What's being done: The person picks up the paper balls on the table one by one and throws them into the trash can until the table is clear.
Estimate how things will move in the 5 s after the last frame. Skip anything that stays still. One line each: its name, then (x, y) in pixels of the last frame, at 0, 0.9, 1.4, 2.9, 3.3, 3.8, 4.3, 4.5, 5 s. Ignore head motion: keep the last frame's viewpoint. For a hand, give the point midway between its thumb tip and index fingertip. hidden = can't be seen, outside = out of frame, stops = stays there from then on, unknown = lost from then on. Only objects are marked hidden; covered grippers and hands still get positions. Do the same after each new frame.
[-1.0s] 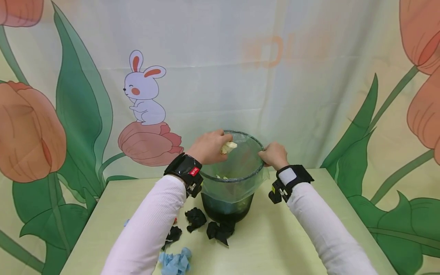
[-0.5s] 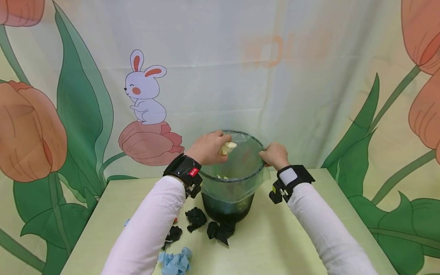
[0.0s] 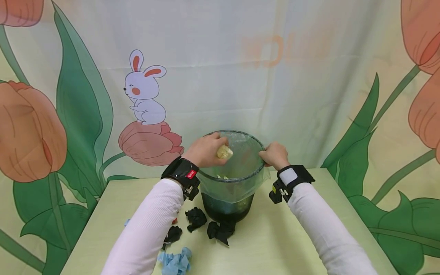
black paper ball: (221, 232) (221, 232) (221, 232) (221, 232) (221, 232) (221, 232) (230, 235) (230, 235) (230, 242)
left hand: (222, 151) (214, 157) (212, 166) (217, 206) (220, 214) (224, 221) (227, 225) (227, 225) (226, 230)

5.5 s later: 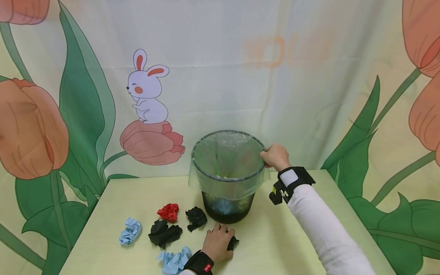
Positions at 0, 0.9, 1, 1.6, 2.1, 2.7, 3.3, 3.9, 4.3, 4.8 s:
black paper ball: (232, 243) (230, 244) (229, 243) (227, 235) (226, 228) (219, 216) (218, 204) (222, 192) (225, 185) (232, 169)
left hand: (227, 231) (225, 233) (224, 232) (222, 224) (222, 218) (217, 207) (216, 197) (219, 187) (220, 181) (225, 168)

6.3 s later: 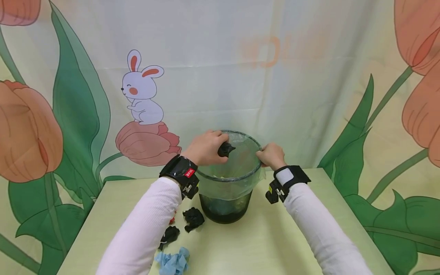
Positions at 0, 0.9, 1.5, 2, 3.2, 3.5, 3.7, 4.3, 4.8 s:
left hand: (222, 150) (223, 150) (220, 155) (213, 162) (194, 200) (192, 215) (189, 223) (187, 243) (186, 248)

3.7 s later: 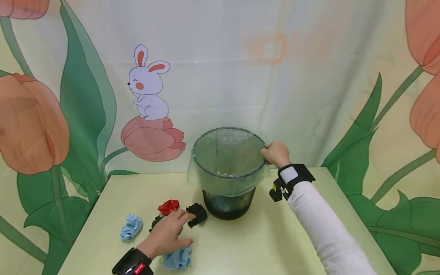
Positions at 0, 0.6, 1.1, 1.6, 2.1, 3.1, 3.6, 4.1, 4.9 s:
light blue paper ball: (177, 259) (177, 259) (184, 256) (186, 256) (187, 255) (188, 239) (191, 227) (189, 211) (187, 188)
left hand: (193, 219) (189, 238) (189, 243) (189, 245) (189, 244) (190, 228) (191, 216) (190, 202) (189, 183)

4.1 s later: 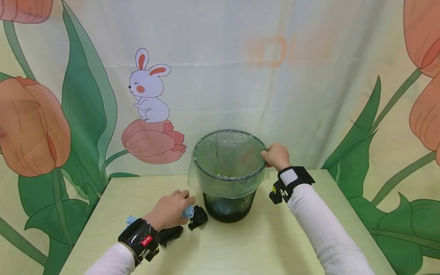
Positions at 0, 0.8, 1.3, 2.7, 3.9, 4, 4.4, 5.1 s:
light blue paper ball: (188, 212) (186, 189) (188, 181) (215, 158) (230, 150) (231, 150) (231, 152) (226, 166)
left hand: (190, 204) (189, 185) (191, 178) (214, 156) (226, 150) stops

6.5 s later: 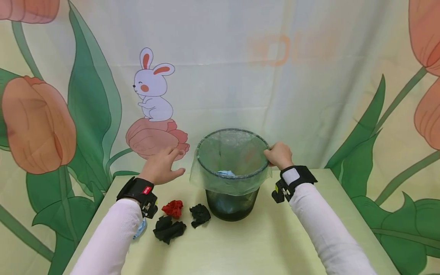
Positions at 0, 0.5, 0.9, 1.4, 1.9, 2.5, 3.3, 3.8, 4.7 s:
black paper ball: (169, 230) (169, 230) (169, 230) (169, 230) (179, 231) (180, 232) (181, 234) (181, 227) (178, 204)
left hand: (183, 160) (180, 181) (179, 198) (179, 214) (181, 224) (179, 226) (179, 227) (180, 221) (177, 201)

